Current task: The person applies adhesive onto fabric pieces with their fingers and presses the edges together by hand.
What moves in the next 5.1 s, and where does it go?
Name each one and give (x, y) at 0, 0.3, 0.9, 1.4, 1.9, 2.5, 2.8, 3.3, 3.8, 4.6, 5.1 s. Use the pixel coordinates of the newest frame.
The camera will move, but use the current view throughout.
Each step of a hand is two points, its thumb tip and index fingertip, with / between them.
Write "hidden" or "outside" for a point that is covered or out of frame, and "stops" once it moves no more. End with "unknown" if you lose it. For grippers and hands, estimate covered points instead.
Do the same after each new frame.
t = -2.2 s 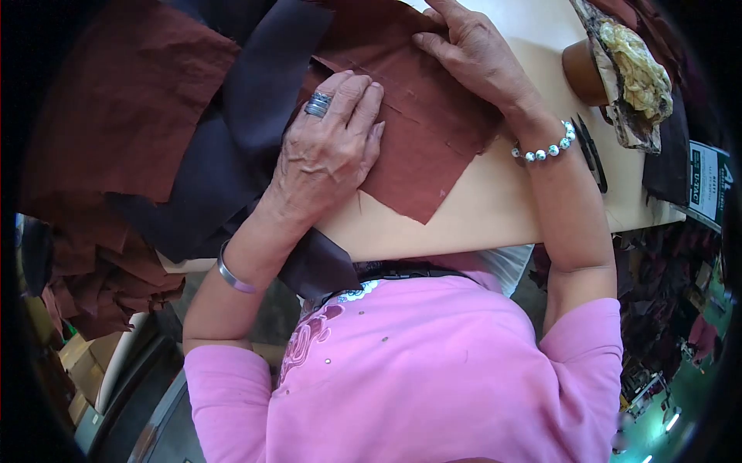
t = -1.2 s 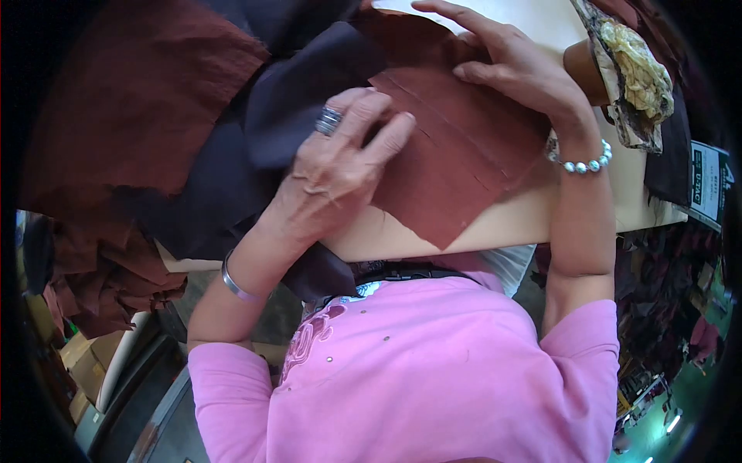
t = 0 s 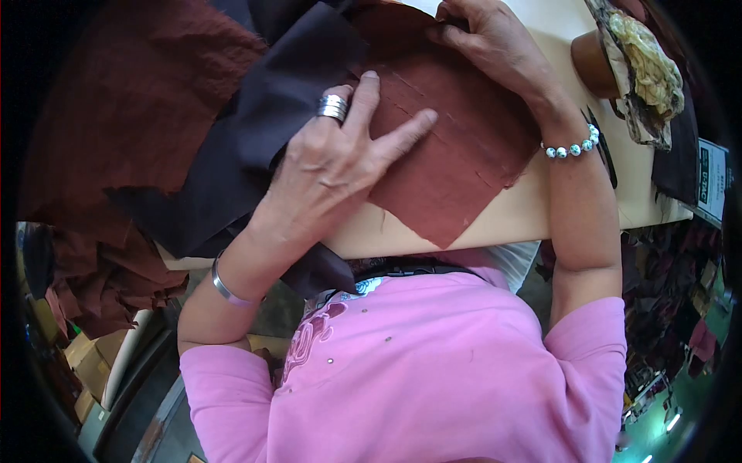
rust-brown and dark navy fabric garment piece: (406, 116) (400, 110) (399, 106) (392, 98) (381, 98) (357, 105) (353, 104) (353, 104) (351, 99) (353, 97) (360, 92)
left hand: (355, 135)/(420, 105) (335, 109)/(373, 73) (332, 108)/(366, 72) (332, 107)/(353, 62) (340, 104)/(367, 85) (298, 63)/(258, 39) (288, 66)/(264, 56) (281, 73)/(271, 60) (272, 59)/(279, 40) (291, 61)/(330, 31) (312, 65)/(325, 41)
right hand: (443, 31)/outside (433, 30)/outside (422, 16)/outside (407, 4)/outside (375, 17)/outside (384, 78)/(339, 71) (385, 71)/(346, 61) (386, 58)/(357, 37) (380, 57)/(355, 36) (375, 36)/(360, 14) (363, 18)/outside

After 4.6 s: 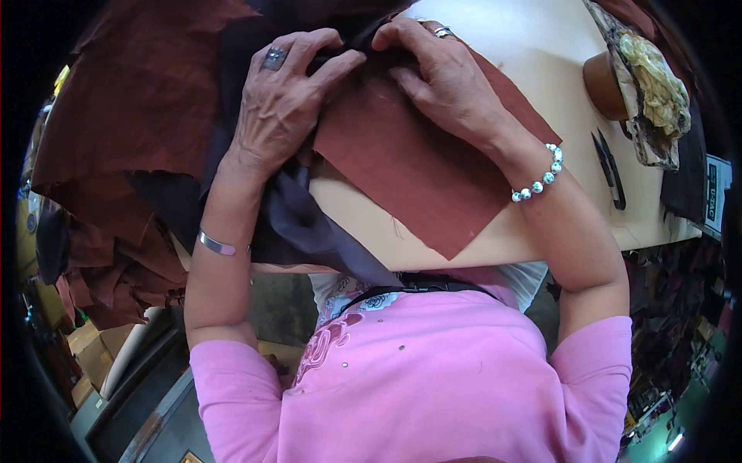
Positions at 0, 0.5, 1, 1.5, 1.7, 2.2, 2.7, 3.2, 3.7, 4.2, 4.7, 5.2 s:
rust-brown and dark navy fabric garment piece: (376, 118) (383, 113) (380, 113) (377, 112) (377, 114) (380, 114) (375, 113) (361, 121) stops
left hand: (317, 80)/(355, 53) (337, 85)/(350, 62) (339, 88)/(346, 66) (332, 93)/(334, 87) (338, 90)/(355, 64) (333, 92)/(352, 66) (336, 84)/(340, 51) (337, 85)/(339, 41) (333, 85)/(341, 44) (330, 83)/(335, 40) (323, 84)/(339, 41) (324, 81)/(335, 41)
right hand: (397, 60)/(384, 39) (386, 41)/outside (379, 45)/outside (382, 37)/outside (383, 42)/outside (384, 41)/outside (420, 12)/outside (357, 75)/(332, 28) (379, 56)/(350, 24) (387, 67)/(336, 41) (376, 100)/(330, 85) (390, 89)/(337, 56)

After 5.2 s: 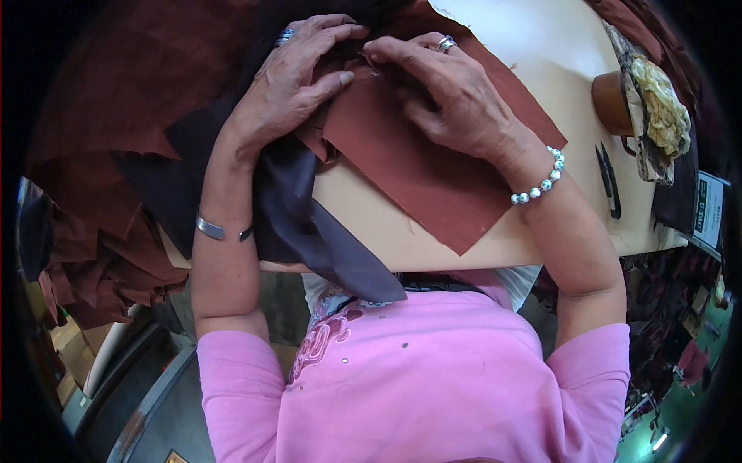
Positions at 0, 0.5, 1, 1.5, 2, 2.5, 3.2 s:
rust-brown and dark navy fabric garment piece: (376, 117) (374, 114) (371, 111) (368, 110) (366, 109) (361, 114) (348, 104)
left hand: (342, 70)/(359, 31) (320, 54)/(316, 27) (329, 79)/(324, 24) (327, 80)/(324, 26) (325, 77)/(325, 28) (297, 45)/(305, 28) (304, 42)/(307, 27)
right hand: (413, 86)/(367, 45) (415, 83)/(380, 31) (412, 93)/(359, 62) (409, 91)/(359, 60) (399, 92)/(354, 68) (388, 97)/(357, 77) (410, 111)/(366, 87)

